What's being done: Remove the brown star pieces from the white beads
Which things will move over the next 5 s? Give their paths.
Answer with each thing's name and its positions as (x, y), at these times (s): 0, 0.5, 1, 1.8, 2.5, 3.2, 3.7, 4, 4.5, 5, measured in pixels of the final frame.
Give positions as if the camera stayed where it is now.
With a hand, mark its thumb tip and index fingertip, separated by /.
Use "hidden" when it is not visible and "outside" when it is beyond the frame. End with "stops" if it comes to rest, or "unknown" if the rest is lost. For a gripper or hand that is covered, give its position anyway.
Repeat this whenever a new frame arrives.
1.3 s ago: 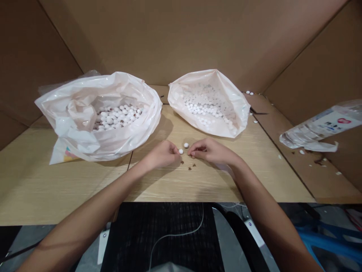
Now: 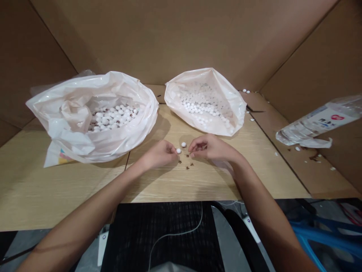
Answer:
brown star piece: (192, 165) (192, 161) (193, 155) hidden hidden hidden hidden (193, 154) (193, 154) hidden
brown star piece: (187, 168) (187, 168) (187, 168) (187, 166) (191, 156) (188, 163) (187, 166) stops
white bead: hidden hidden hidden hidden hidden hidden hidden (196, 143) (196, 149) (194, 153)
right hand: (191, 157)/(189, 156) (195, 163)/(191, 164) (197, 155)/(192, 156) (193, 169)/(186, 171) (194, 157)/(189, 157) (194, 163)/(187, 166) (193, 161)/(186, 158) (192, 147)/(199, 144) (197, 152)/(195, 150) (196, 154)/(193, 156)

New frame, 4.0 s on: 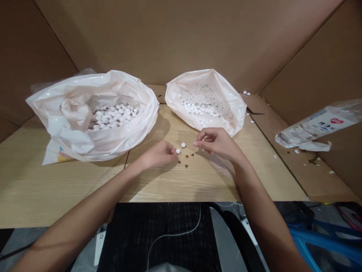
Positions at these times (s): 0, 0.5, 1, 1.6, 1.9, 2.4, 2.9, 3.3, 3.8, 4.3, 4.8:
white bead: (196, 144) (195, 150) (192, 154) (192, 155) (191, 155) (192, 156) (191, 155) (191, 151) stops
white bead: hidden hidden hidden hidden hidden hidden hidden hidden hidden (191, 141) (188, 155)
right hand: (192, 147)/(199, 145) (196, 152)/(194, 150) (195, 154)/(193, 157) (196, 156)/(193, 158) (195, 156)/(192, 158) (194, 156)/(191, 158) (194, 155)/(189, 156) (208, 131)/(201, 127) (204, 129)/(200, 127) (191, 142)/(191, 139) (187, 157)/(184, 157)

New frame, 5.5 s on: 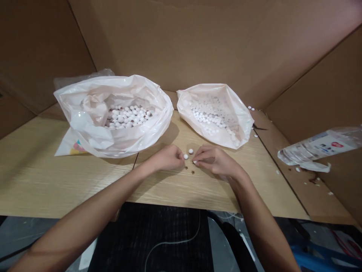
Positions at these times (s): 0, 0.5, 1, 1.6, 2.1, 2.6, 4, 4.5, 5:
white bead: (195, 162) (195, 162) (193, 161) (193, 155) (198, 160) (198, 160) hidden hidden hidden
right hand: (196, 163)/(191, 164) (195, 163)/(191, 165) (194, 163)/(190, 165) (201, 159)/(191, 156) (217, 137)/(210, 130) (213, 137)/(209, 134) (198, 173)/(193, 173) (197, 175)/(194, 177) (196, 173)/(194, 178)

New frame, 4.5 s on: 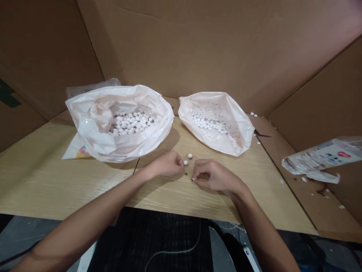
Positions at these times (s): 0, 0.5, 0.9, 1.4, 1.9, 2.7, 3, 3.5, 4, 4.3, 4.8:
white bead: (194, 179) (194, 179) (195, 169) (195, 170) (194, 178) (193, 180) (193, 170) (193, 168) (190, 175) stops
left hand: (182, 170)/(183, 175) (184, 169)/(183, 174) (184, 170)/(182, 174) (183, 171)/(183, 174) (183, 171)/(182, 175) (184, 171)/(182, 175) (182, 171)/(182, 175) (188, 175)/(182, 175) (184, 175)/(182, 176) stops
right hand: (197, 181)/(193, 183) (195, 180)/(194, 184) (196, 174)/(194, 170) (196, 173)/(195, 170) (196, 178)/(194, 181) (196, 180)/(193, 185) (193, 172)/(191, 170) (194, 171)/(193, 168) (194, 177)/(192, 180) stops

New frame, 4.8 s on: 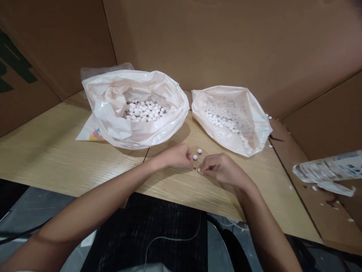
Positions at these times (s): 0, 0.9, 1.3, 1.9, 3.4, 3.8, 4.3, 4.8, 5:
white bead: (199, 170) (202, 169) (202, 150) (202, 155) stops
white bead: hidden hidden (203, 157) (208, 161) (202, 161) (198, 164) stops
left hand: (192, 167)/(191, 168) (208, 178)/(198, 172) (201, 152)/(197, 152) (190, 145)/(194, 146) (190, 145)/(190, 148) stops
right hand: (203, 170)/(201, 175) (202, 171)/(201, 169) (204, 159)/(200, 157) (209, 149)/(205, 146) (204, 166)/(200, 161) (200, 167)/(196, 163) (200, 168)/(196, 166) stops

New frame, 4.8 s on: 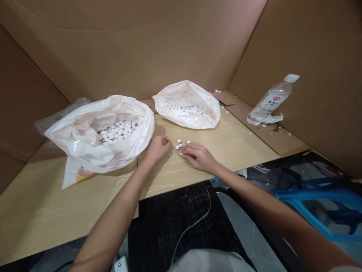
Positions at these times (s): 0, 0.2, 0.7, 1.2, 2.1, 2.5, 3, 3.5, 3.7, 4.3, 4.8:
white bead: (181, 154) (181, 154) (181, 154) (181, 153) (178, 154) (184, 146) (180, 154) (181, 150) (182, 148) (180, 152) (193, 135)
right hand: (183, 155)/(181, 156) (183, 154)/(181, 156) (183, 154)/(180, 157) (182, 154)/(180, 157) (181, 153)/(178, 154) (184, 147)/(182, 146) (182, 154)/(179, 156) (183, 151)/(180, 152) (183, 148)/(180, 147) (183, 153)/(180, 156) (194, 137)/(193, 136)

